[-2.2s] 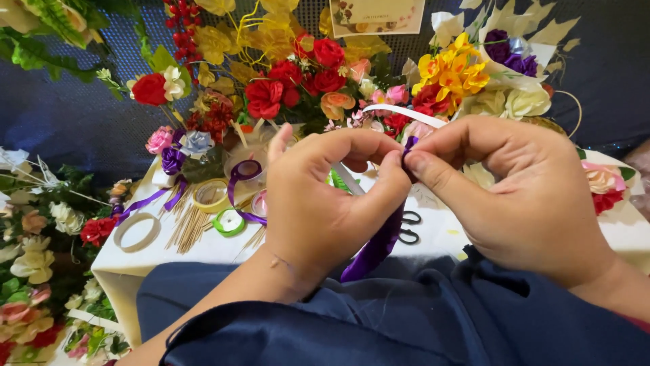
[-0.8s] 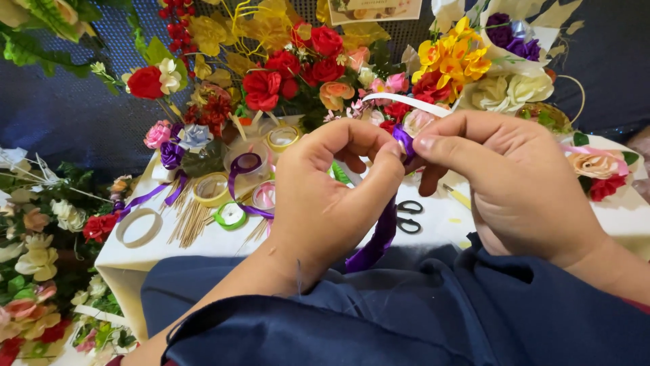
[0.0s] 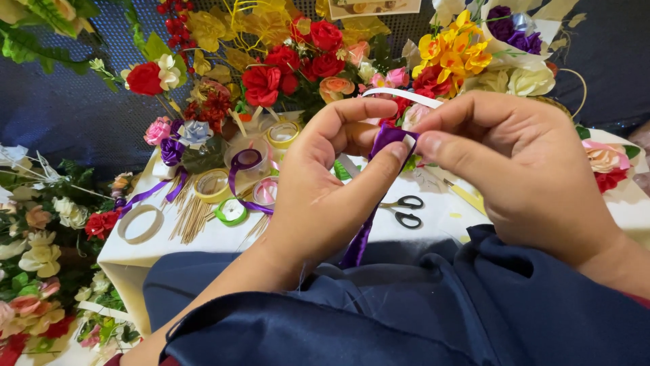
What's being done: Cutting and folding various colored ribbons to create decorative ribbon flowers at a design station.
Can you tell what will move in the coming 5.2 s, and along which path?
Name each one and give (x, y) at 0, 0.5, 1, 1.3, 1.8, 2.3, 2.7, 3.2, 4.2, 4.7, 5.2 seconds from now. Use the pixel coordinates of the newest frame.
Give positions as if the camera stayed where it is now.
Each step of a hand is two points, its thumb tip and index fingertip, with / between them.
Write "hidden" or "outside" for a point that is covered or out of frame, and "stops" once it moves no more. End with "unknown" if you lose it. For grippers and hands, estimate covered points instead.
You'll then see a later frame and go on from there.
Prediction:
purple satin ribbon strip with tape: (372, 208) (380, 215) (382, 192) (388, 204) (386, 200) (387, 206) (390, 214) (404, 209) (393, 187) (403, 185) (400, 180)
left hand: (400, 146)/(391, 109) (412, 155)/(401, 128) (397, 144)/(367, 130) (411, 161)/(379, 145) (406, 154)/(378, 150) (407, 152)/(385, 153) (409, 155)/(399, 155) (406, 160)/(397, 160) (380, 123)/(389, 130) (383, 127)/(395, 128) (403, 144)/(400, 134)
right hand: (424, 140)/(417, 138) (422, 146)/(423, 152) (430, 135)/(426, 146) (431, 152)/(430, 160) (433, 149)/(433, 157) (434, 147)/(431, 162) (425, 138)/(423, 150) (419, 148)/(421, 154) (413, 122)/(408, 133) (422, 126)/(418, 125) (437, 119)/(429, 123)

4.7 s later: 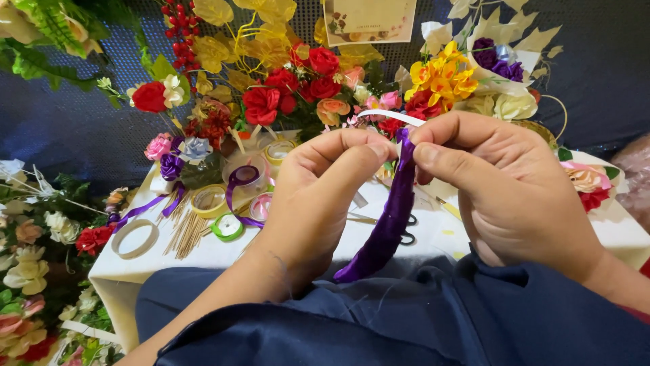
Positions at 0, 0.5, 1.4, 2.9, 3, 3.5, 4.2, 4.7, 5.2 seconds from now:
purple satin ribbon strip with tape: (399, 205) (396, 201) (372, 192) (386, 206) (386, 207) (386, 195) (403, 213) (407, 204) (397, 216)
left hand: (380, 151)/(391, 152) (399, 168)/(396, 158) (409, 184)/(395, 141) (419, 214)/(415, 165) (418, 213)/(413, 166) (420, 193)/(405, 154) (407, 173)/(400, 170) (397, 167)/(391, 170) (388, 172)/(382, 181)
right hand: (416, 150)/(412, 150) (429, 144)/(423, 148) (423, 164)/(420, 173) (436, 198)/(440, 194) (435, 198)/(440, 198) (439, 178)/(425, 178) (421, 153)/(420, 164) (412, 169)/(419, 172) (407, 168)/(413, 174)

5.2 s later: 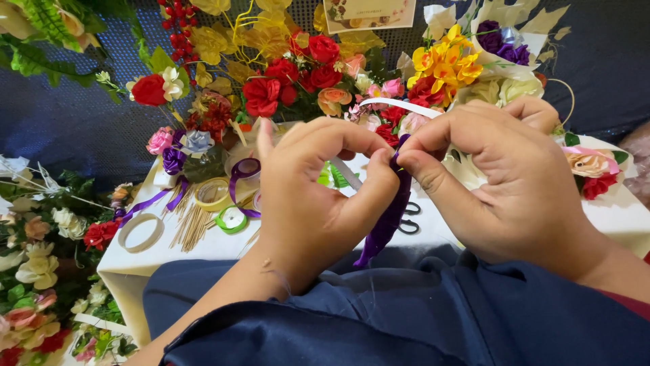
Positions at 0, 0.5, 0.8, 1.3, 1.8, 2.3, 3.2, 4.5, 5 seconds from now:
purple satin ribbon strip with tape: (396, 205) (397, 206) (389, 202) (381, 213) (363, 225) (353, 192) (345, 181) (356, 193) (360, 192)
black-handled scissors: (404, 217) (404, 217) (404, 217) (404, 217) (404, 217) (385, 216) (409, 180) (410, 181) (423, 173)
left hand: (387, 160)/(381, 169) (386, 155)/(381, 169) (381, 147)/(378, 152) (394, 162)/(388, 139) (392, 163)/(387, 122) (353, 138)/(352, 130) (345, 128)/(349, 132) (361, 139)/(364, 132) (364, 135)/(369, 135)
right hand: (406, 155)/(412, 162) (410, 155)/(415, 160) (415, 149)/(414, 160) (415, 157)/(411, 156) (417, 158)/(416, 160) (386, 233)/(387, 207) (403, 166)/(385, 158) (412, 179)/(371, 124) (425, 164)/(376, 113)

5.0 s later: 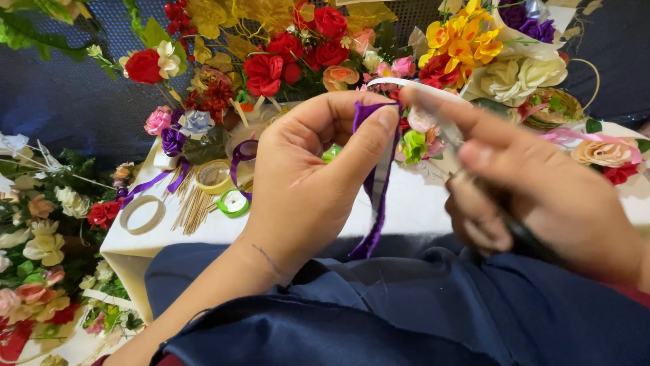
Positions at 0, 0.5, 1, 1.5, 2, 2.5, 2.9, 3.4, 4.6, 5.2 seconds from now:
purple satin ribbon strip with tape: (380, 181) (394, 193) (402, 191) (401, 191) (405, 190) (398, 191) (397, 194) (380, 193) (375, 208) (395, 193)
black-handled scissors: (465, 163) (492, 116) (482, 115) (466, 119) (459, 128) (462, 124) (461, 131) (465, 128) (457, 136) (478, 118)
left hand: (387, 116)/(391, 116) (420, 138)/(407, 93) (420, 139)/(392, 102) (402, 137)/(399, 130) (391, 138)/(394, 142) (393, 133)/(391, 141) (387, 132)/(391, 143) (406, 138)/(404, 106) (403, 141)/(403, 151) (396, 135)/(373, 120)
right hand: (460, 151)/(400, 90) (448, 123)/(442, 134) (440, 120)/(440, 141) (419, 123)/(432, 142) (415, 135)/(420, 150) (423, 129)/(421, 142) (426, 129)/(425, 139) (430, 131)/(428, 138) (418, 138)/(423, 143) (443, 117)/(444, 136)

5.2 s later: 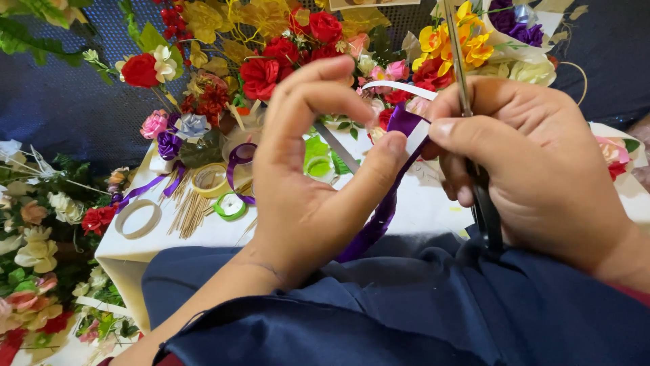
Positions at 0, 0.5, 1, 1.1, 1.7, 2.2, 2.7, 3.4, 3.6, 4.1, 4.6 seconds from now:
purple satin ribbon strip with tape: (390, 193) (393, 210) (394, 210) (395, 210) (397, 213) (393, 194) (390, 207) (392, 204) (394, 199) (393, 195) (396, 185)
black-handled scissors: (468, 120) (459, 127) (458, 125) (459, 126) (463, 125) (469, 122) (460, 129) (454, 138) (456, 134) (458, 131) (468, 123)
left hand: (390, 136)/(367, 122) (410, 145)/(403, 135) (406, 140)/(402, 131) (408, 142)/(406, 135) (409, 147)/(397, 142) (399, 128)/(395, 128) (391, 134)/(390, 141) (390, 135)/(385, 152) (392, 137)/(387, 145) (395, 136)/(387, 136) (398, 132)/(370, 96)
right hand: (435, 120)/(436, 138) (422, 133)/(427, 147) (424, 129)/(428, 147) (426, 129)/(425, 147) (421, 125)/(426, 144) (413, 126)/(422, 133) (413, 136)/(420, 143) (412, 141)/(414, 142) (410, 136)/(415, 148) (412, 134)/(417, 145) (428, 125)/(433, 145)

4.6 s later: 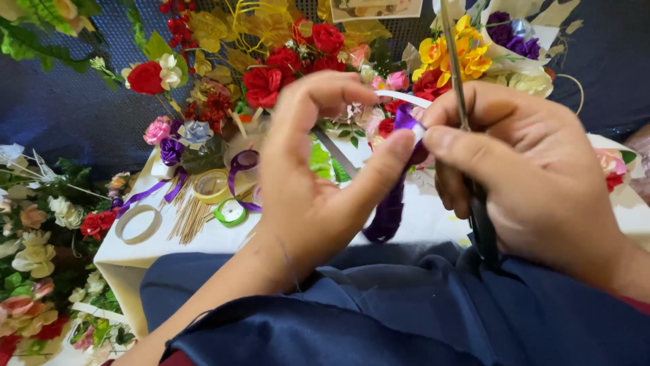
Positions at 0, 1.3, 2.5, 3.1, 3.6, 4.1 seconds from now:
purple satin ribbon strip with tape: (396, 188) (359, 185) (359, 183) (364, 182) (359, 179) (358, 185)
black-handled scissors: (466, 128) (419, 151) (415, 143) (434, 148) (423, 147) (419, 145)
left hand: (398, 136)/(372, 101) (376, 119)/(382, 109) (364, 116)/(376, 106) (371, 118)/(383, 108) (368, 113)/(377, 102) (370, 118)/(377, 110)
right hand: (427, 129)/(432, 149) (404, 140)/(391, 99) (397, 144)/(377, 101) (418, 125)/(375, 98) (414, 149)/(382, 89) (409, 150)/(382, 103)

